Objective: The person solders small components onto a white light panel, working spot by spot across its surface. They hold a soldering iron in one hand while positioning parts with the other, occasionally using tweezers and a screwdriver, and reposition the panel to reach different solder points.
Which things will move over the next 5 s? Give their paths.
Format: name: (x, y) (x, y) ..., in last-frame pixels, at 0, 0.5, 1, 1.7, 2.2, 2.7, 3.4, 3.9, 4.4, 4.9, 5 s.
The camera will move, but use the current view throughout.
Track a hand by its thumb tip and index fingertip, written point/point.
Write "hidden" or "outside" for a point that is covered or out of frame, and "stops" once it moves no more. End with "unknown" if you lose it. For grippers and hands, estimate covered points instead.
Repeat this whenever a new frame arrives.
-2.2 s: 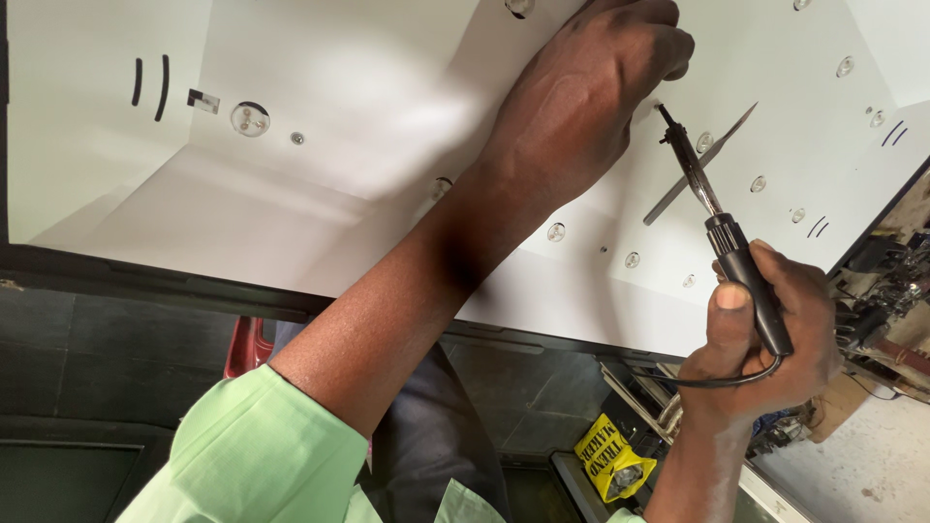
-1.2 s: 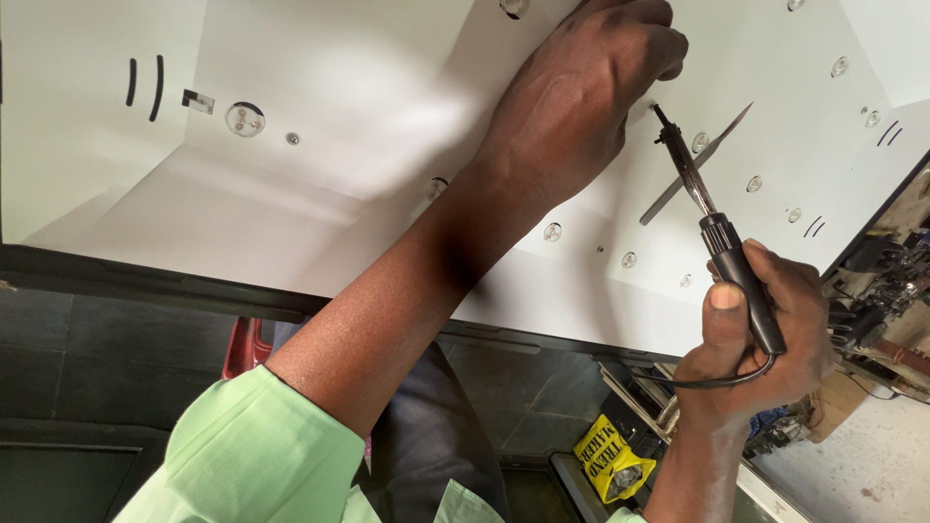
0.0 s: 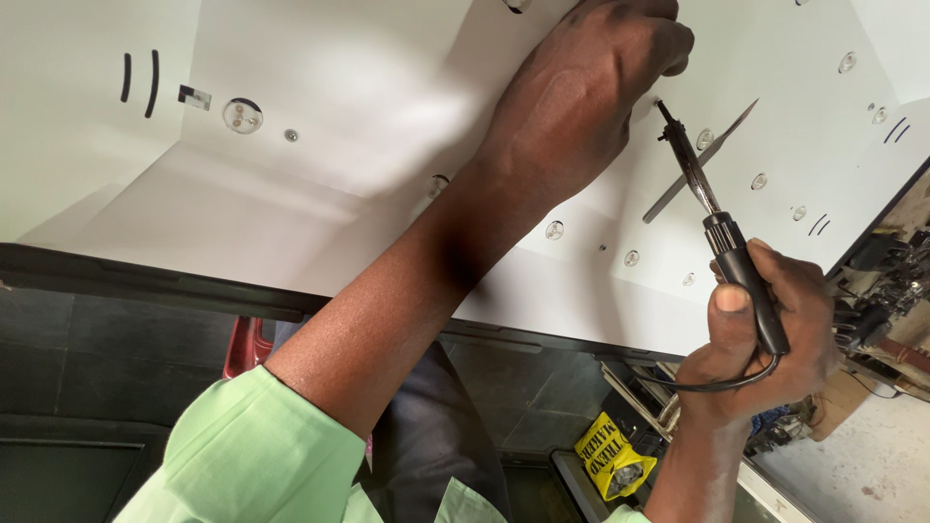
black soldering iron: (722, 227) (725, 227) (723, 228) (731, 225) (721, 229) (738, 225) (780, 214) (853, 192) outside outside outside
left hand: (635, 61)/(668, 56) (634, 61)/(668, 56) (630, 63)/(665, 58) (628, 58)/(661, 64) (626, 69)/(649, 72) (625, 68)/(648, 70) (606, 85)/(646, 77) (609, 89)/(637, 84) (573, 103)/(595, 82) (490, 62)/(498, 40) (479, 54)/(481, 27)
right hand: (745, 291)/(752, 263) (748, 290)/(758, 262) (748, 291)/(758, 258) (755, 283)/(758, 255) (713, 284)/(731, 259) (716, 277)/(733, 255) (705, 277)/(720, 253) (688, 285)/(703, 260) (601, 291)/(599, 265) (705, 485)/(704, 458) (730, 502)/(734, 482)

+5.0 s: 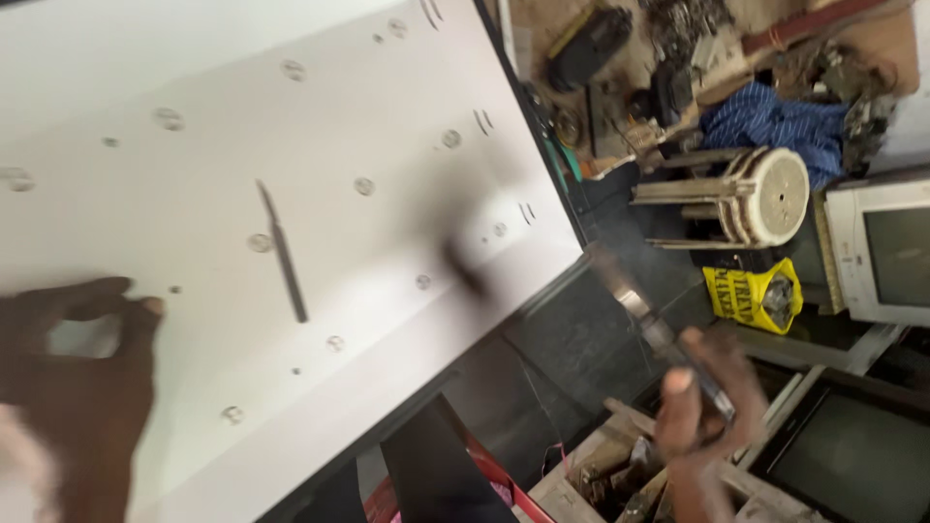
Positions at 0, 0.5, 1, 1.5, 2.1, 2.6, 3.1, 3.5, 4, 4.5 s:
black soldering iron: (661, 337) (723, 236) (709, 229) (696, 222) (650, 204) (648, 198) stops
green-handled yellow screwdriver: hidden hidden hidden hidden hidden hidden hidden (553, 394) (484, 255) (415, 224)
left hand: (147, 315)/(122, 308) (85, 307)/(47, 302) (107, 296)/(75, 257) (112, 276)/(71, 255) (107, 301)/(78, 293) (153, 280)/(119, 262) (161, 255)/(150, 251) (182, 260)/(190, 252) (198, 266)/(213, 257) (203, 267)/(208, 258)
right hand: (690, 370)/(696, 336) (691, 259)/(721, 248) (667, 245)/(688, 217) (681, 242)/(690, 218) (623, 224)/(647, 204) (443, 368)/(429, 359) (451, 340)/(437, 335) (602, 402)/(596, 372) (579, 334)/(570, 300) (528, 296)/(510, 265)

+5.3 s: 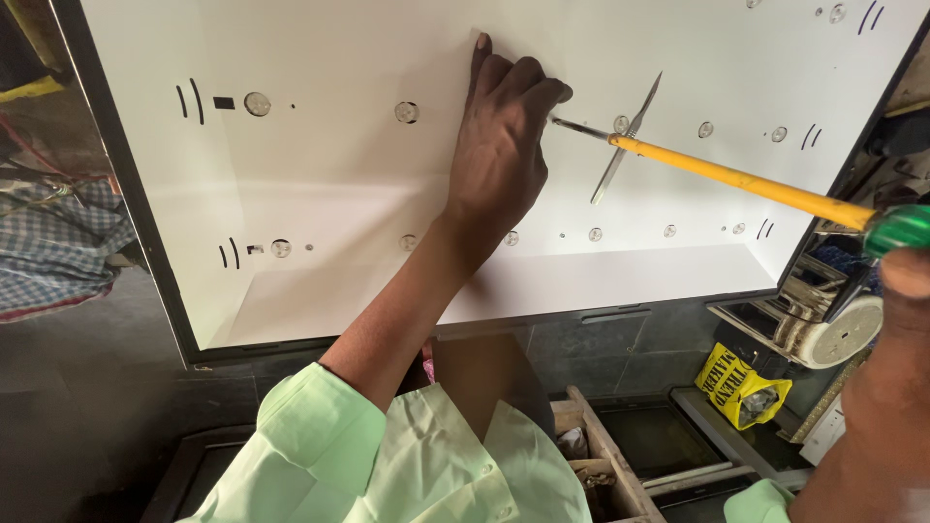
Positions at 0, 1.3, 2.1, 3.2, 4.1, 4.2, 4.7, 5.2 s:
green-handled yellow screwdriver: (756, 185) (783, 193) (842, 199) (742, 129) (623, 367) (592, 359) (611, 322) hidden
left hand: (527, 111)/(560, 89) (516, 111)/(556, 87) (674, 164)/(689, 124) (542, 79)/(559, 82) (551, 101)/(534, 81) (556, 108)/(540, 82) (564, 101)/(572, 97) (606, 108)/(613, 110)
right hand: (849, 296)/(856, 271) (875, 252)/(864, 238) (768, 247)/outside (655, 116)/(685, 106) (618, 376)/(612, 365) (586, 367)/(584, 350) (551, 296)/(547, 278) (523, 238)/(536, 205)

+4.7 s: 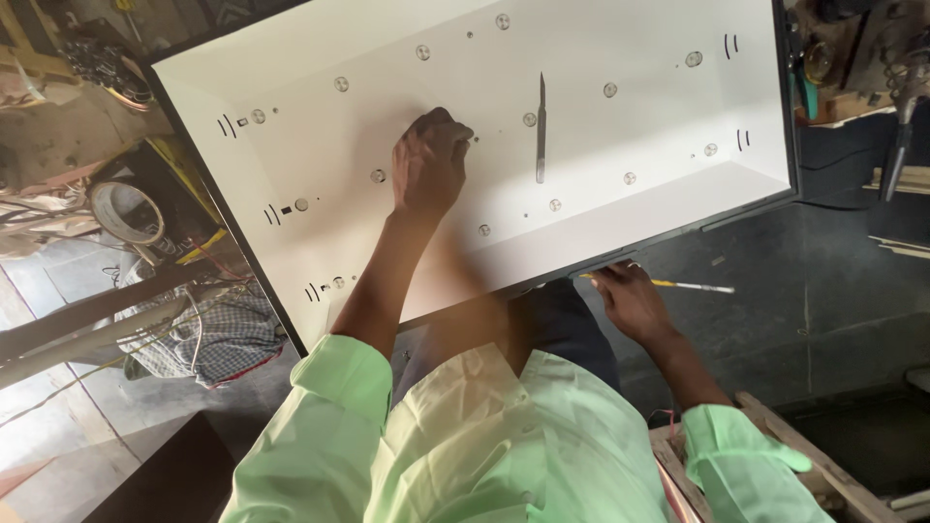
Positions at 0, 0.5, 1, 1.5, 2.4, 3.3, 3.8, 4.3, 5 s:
thin pointed metal scalpel: (542, 129) (542, 129) (542, 129) (542, 129) hidden (828, 53) (783, 109) (750, 97) (739, 94)
left hand: (477, 124)/(478, 118) (494, 115)/(498, 115) (487, 110)/(487, 105) (484, 124)/(473, 127) (471, 150)/(465, 146) (600, 153)/(611, 119) (627, 164)/(652, 122) (645, 171)/(658, 126) (636, 166)/(655, 127)
right hand: (589, 275)/(580, 261) (528, 231)/(530, 202) (526, 234)/(527, 197) (561, 302)/(546, 288) (560, 115)/(562, 125) (788, 96)/(803, 70) (775, 119)/(773, 112) (745, 110)/(749, 101) (711, 112)/(717, 99)

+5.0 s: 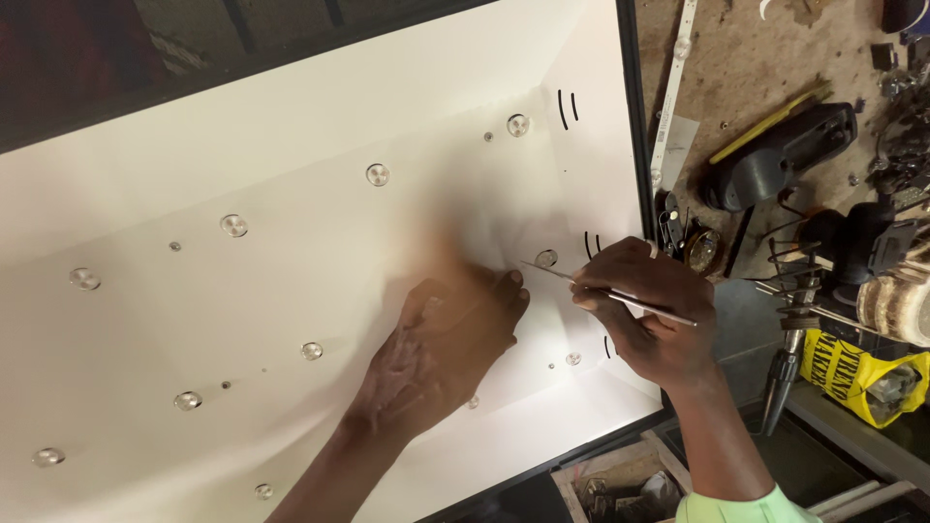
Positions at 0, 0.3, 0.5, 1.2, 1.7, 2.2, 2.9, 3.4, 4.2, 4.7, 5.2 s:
thin pointed metal scalpel: (610, 293) (621, 288) (610, 291) (616, 294) (622, 297) (624, 300) (628, 302) (623, 301) (630, 299) (620, 303) (614, 302)
left hand: (496, 340)/(518, 294) (472, 322)/(513, 291) (435, 298)/(494, 281) (436, 302)/(497, 283) (430, 297)/(496, 283) (428, 300)/(493, 282) (428, 296)/(492, 285) (433, 284)/(498, 278) (431, 284)/(494, 270) (482, 333)/(506, 283) (477, 329)/(483, 276)
right hand: (580, 296)/(587, 284) (578, 289)/(583, 276) (568, 290)/(574, 274) (574, 286)/(584, 272) (577, 286)/(587, 272) (576, 290)/(589, 274) (569, 292)/(579, 273) (569, 290)/(563, 270) (571, 280)/(565, 263) (565, 286)/(561, 269) (564, 284)/(556, 269)

